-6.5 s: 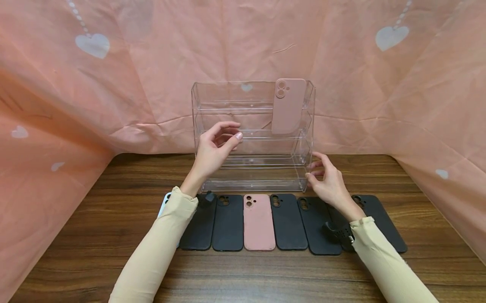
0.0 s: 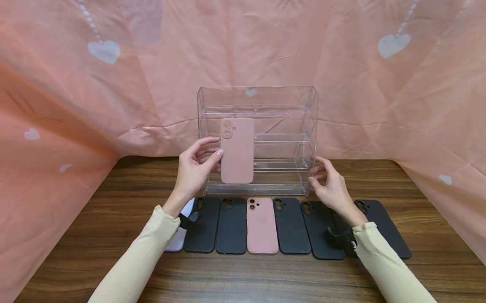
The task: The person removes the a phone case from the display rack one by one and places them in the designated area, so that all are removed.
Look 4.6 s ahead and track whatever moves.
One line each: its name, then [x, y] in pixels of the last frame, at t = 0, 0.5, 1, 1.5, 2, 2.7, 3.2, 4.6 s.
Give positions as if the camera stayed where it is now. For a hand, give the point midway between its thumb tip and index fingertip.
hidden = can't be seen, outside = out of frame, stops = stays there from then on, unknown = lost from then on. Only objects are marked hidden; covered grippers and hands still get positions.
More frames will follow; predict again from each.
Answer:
pink phone case: hidden [218, 162] [202, 175] [190, 184] [173, 190] [153, 200] [145, 209] [146, 220]

